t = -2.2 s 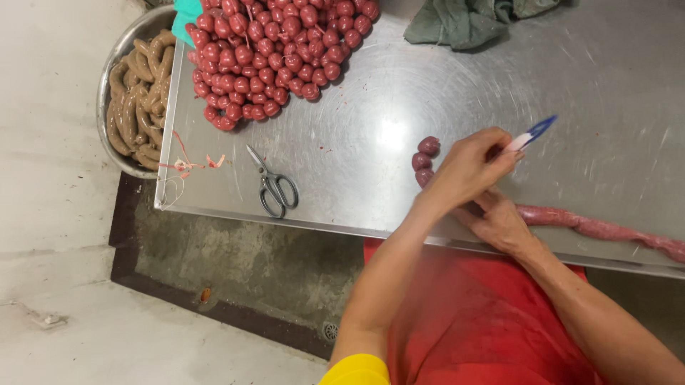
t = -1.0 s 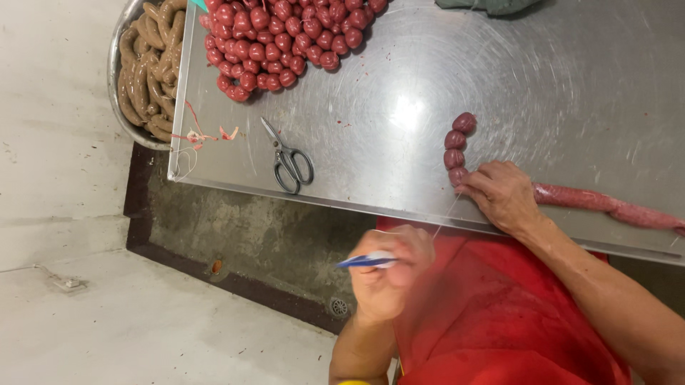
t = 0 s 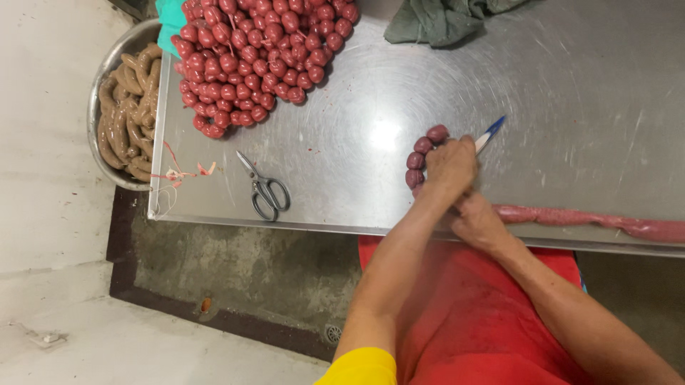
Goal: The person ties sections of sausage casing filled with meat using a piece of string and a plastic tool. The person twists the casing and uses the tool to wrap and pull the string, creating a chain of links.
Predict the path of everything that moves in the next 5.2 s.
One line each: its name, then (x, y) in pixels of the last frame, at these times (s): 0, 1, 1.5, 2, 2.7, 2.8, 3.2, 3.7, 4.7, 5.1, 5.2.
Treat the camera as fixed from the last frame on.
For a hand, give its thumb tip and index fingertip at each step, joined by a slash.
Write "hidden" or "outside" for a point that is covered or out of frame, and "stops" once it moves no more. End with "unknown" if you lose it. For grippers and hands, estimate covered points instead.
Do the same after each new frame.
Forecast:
blue and white plastic string shuttle: (482, 140) (423, 172) (398, 241) (368, 193) (511, 144) (475, 156) (438, 174) (420, 199) (296, 229) (335, 286) (321, 283)
long red sausage with tied links: (501, 214) (492, 203) (492, 202) (496, 200) (520, 216) (513, 211) (489, 214) (488, 208) (487, 201) (482, 214) (491, 210)
left hand: (479, 155)/(469, 146) (434, 188)/(430, 161) (413, 256)/(412, 242) (364, 221)/(362, 202) (494, 160)/(485, 151) (456, 178)/(455, 161) (442, 190)/(434, 171) (434, 216)/(434, 207) (306, 239)/(310, 230) (346, 292)/(354, 289) (329, 277)/(336, 277)
right hand: (442, 207)/(437, 183) (444, 195)/(447, 177) (436, 201)/(444, 191) (454, 190)/(458, 183) (464, 211)/(458, 189) (466, 208)/(463, 189) (452, 210)/(453, 193) (444, 206)/(460, 197) (464, 182)/(471, 194) (473, 181)/(466, 189) (463, 187)/(462, 185)

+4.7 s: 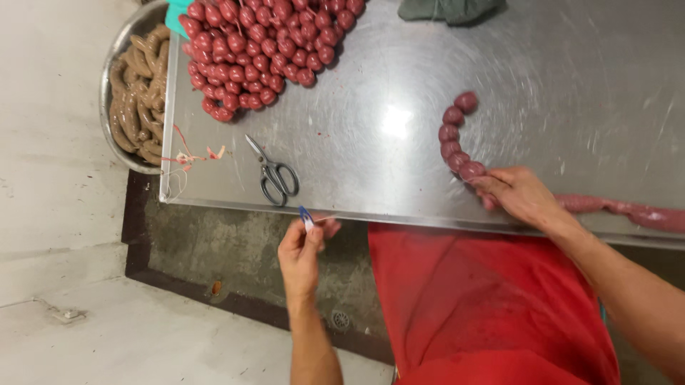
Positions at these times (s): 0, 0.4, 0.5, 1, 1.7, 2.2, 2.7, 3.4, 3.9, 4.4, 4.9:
blue and white plastic string shuttle: (308, 221) (345, 280) (331, 276) (493, 186) (167, 300) (285, 271) (449, 164) (527, 267) (273, 225) (515, 179) (346, 215)
long red sausage with tied links: (503, 198) (498, 212) (507, 208) (515, 205) (518, 202) (509, 215) (516, 204) (508, 210) (503, 208) (518, 214) (514, 207)
left hand: (318, 231)/(322, 223) (355, 286)/(363, 283) (339, 270)/(346, 270) (474, 194)/(471, 181) (158, 301)/(183, 295) (289, 281)/(305, 283) (438, 185)/(437, 164) (530, 276)/(531, 257) (291, 246)/(304, 248) (496, 194)/(497, 168) (348, 220)/(357, 222)
right hand: (480, 179)/(487, 191) (489, 177)/(482, 186) (479, 183)/(478, 182) (480, 181)/(480, 172) (480, 176)/(482, 175) (483, 171)/(481, 177) (480, 179)/(481, 170) (478, 173)/(472, 184) (479, 169)/(477, 170) (505, 181)/(510, 160) (477, 181)/(481, 183)

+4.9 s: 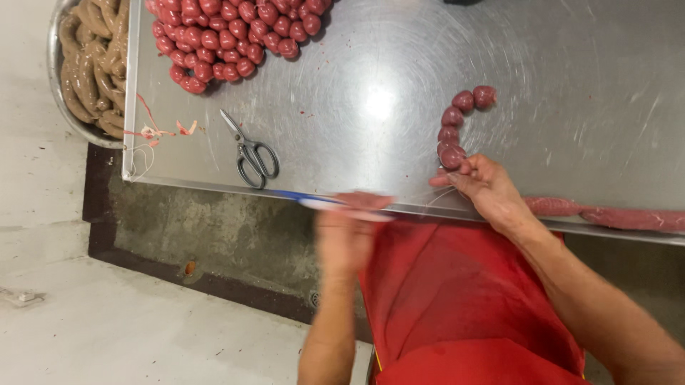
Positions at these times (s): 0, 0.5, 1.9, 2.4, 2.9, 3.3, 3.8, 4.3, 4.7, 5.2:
blue and white plastic string shuttle: (326, 205) (415, 162) (379, 166) (156, 271) (399, 146) (454, 112) (379, 159) (318, 237) (415, 244) (323, 192)
long red sausage with tied links: (492, 198) (503, 195) (434, 167) (409, 170) (406, 178) (421, 185) (405, 180) (414, 181) (408, 180) (415, 178)
left hand: (329, 211)/(338, 212) (420, 170)/(411, 152) (363, 183)/(362, 164) (215, 265)/(210, 251) (378, 178)/(375, 159) (445, 133)/(443, 121) (385, 173)/(375, 148) (341, 231)/(336, 218) (422, 266)/(430, 259) (328, 217)/(324, 197)
right hand: (457, 172)/(462, 174) (503, 212)/(517, 180) (399, 161)/(401, 145) (338, 209)/(329, 194) (400, 176)/(398, 159) (404, 196)/(395, 166) (394, 182)/(386, 170) (392, 184)/(407, 174) (386, 181)/(397, 169) (418, 178)/(427, 167)

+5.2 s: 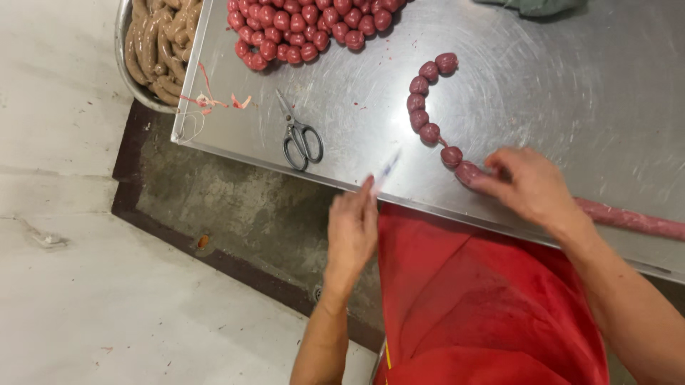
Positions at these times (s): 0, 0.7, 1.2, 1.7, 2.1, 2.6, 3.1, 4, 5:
blue and white plastic string shuttle: (382, 176) (519, 107) (443, 149) (408, 237) (422, 241) (357, 237) (495, 141) (442, 158) hidden
long red sausage with tied links: (482, 180) (481, 183) (471, 187) (466, 197) (455, 192) (494, 191) (454, 173) (459, 176) (461, 180)
left hand: (384, 203)/(382, 182) (508, 130)/(500, 118) (442, 171)/(440, 147) (430, 250)/(428, 238) (427, 256)/(429, 242) (359, 253)/(358, 240) (452, 120)/(440, 101) (426, 174)/(424, 153) (246, 340)/(259, 342)
right hand: (477, 181)/(487, 172) (466, 184)/(462, 163) (464, 182)/(459, 170) (446, 194)/(463, 188) (437, 188)/(450, 182) (499, 207)/(513, 185) (445, 181)/(451, 167) (472, 181)/(459, 168) (441, 181)/(448, 174)

